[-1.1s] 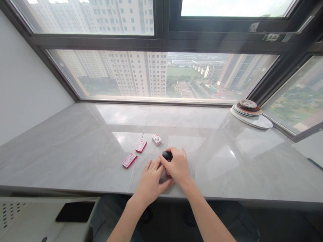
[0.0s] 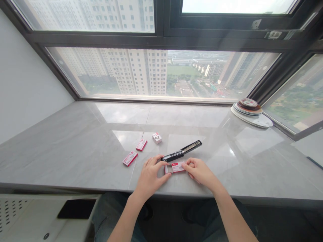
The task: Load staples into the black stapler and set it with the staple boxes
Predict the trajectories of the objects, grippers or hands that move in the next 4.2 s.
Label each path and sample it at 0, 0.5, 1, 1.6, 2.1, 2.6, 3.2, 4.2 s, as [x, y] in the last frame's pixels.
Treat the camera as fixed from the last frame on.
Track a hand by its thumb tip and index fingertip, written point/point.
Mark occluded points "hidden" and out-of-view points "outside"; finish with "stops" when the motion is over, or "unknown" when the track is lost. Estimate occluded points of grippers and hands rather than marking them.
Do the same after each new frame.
black stapler: [181, 153] [182, 152] [182, 152] [182, 153] [182, 152] [170, 151] [172, 152] [177, 154]
pink staple box with red logo: [176, 167] [172, 168] [168, 167] [176, 168] [174, 168] [174, 168] [141, 166] hidden
pink staple box: [141, 145] [141, 145] [141, 145] [141, 145] [141, 145] [141, 145] [141, 145] [150, 140]
left hand: [168, 173]/[170, 166] [168, 174]/[169, 162] [167, 174]/[168, 166] [164, 166]/[163, 173] [173, 166]/[172, 158] [177, 169]/[172, 156] [145, 165]/[143, 165] [158, 146]/[159, 136]
right hand: [183, 163]/[186, 169] [170, 155]/[170, 158] [168, 167]/[168, 171] [185, 172]/[182, 164] [200, 157]/[204, 145] [173, 153]/[174, 150] [174, 154]/[176, 151] [176, 154]/[175, 156]

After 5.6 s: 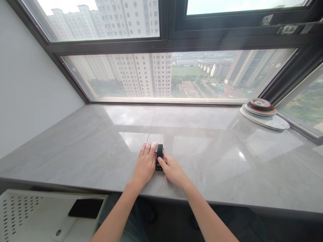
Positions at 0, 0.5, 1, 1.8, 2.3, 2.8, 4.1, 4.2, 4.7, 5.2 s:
black stapler: [159, 157] [133, 149] stops
small white patterned box: [154, 145] [130, 142] stops
left hand: [155, 155]/[159, 145] [129, 148]/[134, 141] [127, 148]/[133, 140] [175, 170]/[175, 155] [176, 170]/[175, 155] unknown
right hand: [157, 158]/[156, 150] [131, 152]/[132, 146] [133, 151]/[135, 145] [188, 170]/[186, 156] [187, 170]/[187, 156] unknown

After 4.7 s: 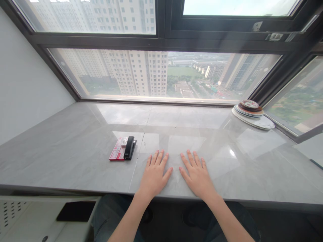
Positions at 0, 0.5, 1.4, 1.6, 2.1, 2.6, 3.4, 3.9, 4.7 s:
black stapler: [130, 148] [130, 148] [130, 148] [130, 148] [130, 148] [130, 148] [148, 144] [169, 149] [179, 150]

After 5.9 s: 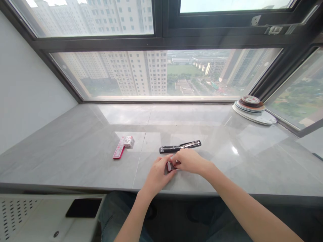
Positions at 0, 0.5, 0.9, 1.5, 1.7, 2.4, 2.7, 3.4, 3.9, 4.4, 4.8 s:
black stapler: [180, 147] [180, 147] [180, 147] [182, 151] [182, 150] [183, 151] [174, 152] [182, 147] [175, 155] stops
pink staple box with red logo: [170, 165] [181, 165] [177, 168] [177, 166] [177, 166] [177, 166] [177, 166] [180, 167] [168, 160] [166, 162] [166, 162]
pink staple box: [118, 153] [118, 153] [118, 153] [118, 153] [118, 153] [118, 153] [118, 153] [118, 153] [118, 153] [119, 155] [148, 161]
left hand: [173, 171]/[175, 156] [171, 166]/[172, 156] [166, 159]/[166, 156] [169, 159]/[168, 154] [169, 158]/[167, 154] [169, 158]/[167, 154] [169, 158]/[168, 153] [167, 173]/[186, 171] [167, 168]/[172, 149] [124, 156]/[118, 149] [156, 168]/[152, 156]
right hand: [178, 165]/[178, 169] [190, 167]/[187, 160] [179, 170]/[177, 162] [171, 153]/[169, 154] [170, 154]/[168, 155] [194, 151]/[193, 152] [181, 150]/[180, 146] [182, 147]/[185, 146] [176, 156]/[176, 150] stops

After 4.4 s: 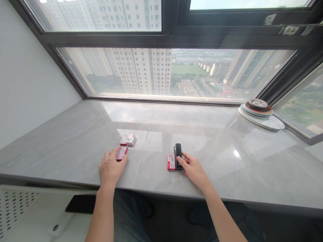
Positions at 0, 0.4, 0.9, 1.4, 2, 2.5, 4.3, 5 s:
black stapler: [178, 157] [178, 156] [178, 157] [178, 157] [178, 157] [236, 151] stops
pink staple box: [121, 153] [150, 162] [172, 162] [229, 157] stops
pink staple box: [124, 140] [124, 140] [124, 140] [125, 140] [169, 161] [231, 154] stops
left hand: [125, 154]/[119, 147] [158, 169]/[154, 156] [181, 177]/[176, 160] [124, 140]/[125, 134] [167, 169]/[168, 154] [155, 151]/[154, 142] [211, 149]/[208, 140] [169, 165]/[171, 151]
right hand: [179, 157]/[179, 152] [180, 157]/[179, 152] [180, 158]/[178, 154] [180, 158]/[179, 154] [180, 158]/[178, 154] [182, 166]/[187, 154] [242, 163]/[248, 147] [183, 164]/[181, 151]

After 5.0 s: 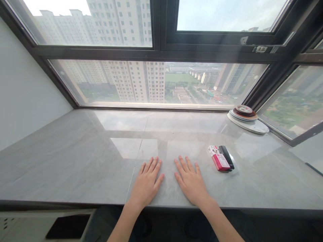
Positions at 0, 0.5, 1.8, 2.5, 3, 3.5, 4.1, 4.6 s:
black stapler: [227, 157] [227, 157] [227, 157] [227, 158] [182, 162] [181, 167] stops
pink staple box with red logo: [220, 166] [220, 166] [220, 166] [220, 166] [173, 171] [165, 171] [155, 170] [154, 171]
pink staple box: [221, 163] [221, 163] [221, 163] [221, 164] [174, 167] [157, 169] [142, 157] [142, 157]
pink staple box: [223, 161] [223, 161] [223, 161] [222, 161] [174, 164] [156, 165] [134, 160] [127, 172]
small white patterned box: [214, 150] [214, 150] [214, 150] [214, 150] [175, 152] [157, 155] stops
left hand: [163, 175]/[164, 161] [163, 176]/[163, 161] [164, 177]/[164, 161] [163, 176]/[164, 161] [160, 172]/[160, 160] [160, 167]/[154, 153] [139, 159]/[135, 151] [153, 169]/[155, 164]

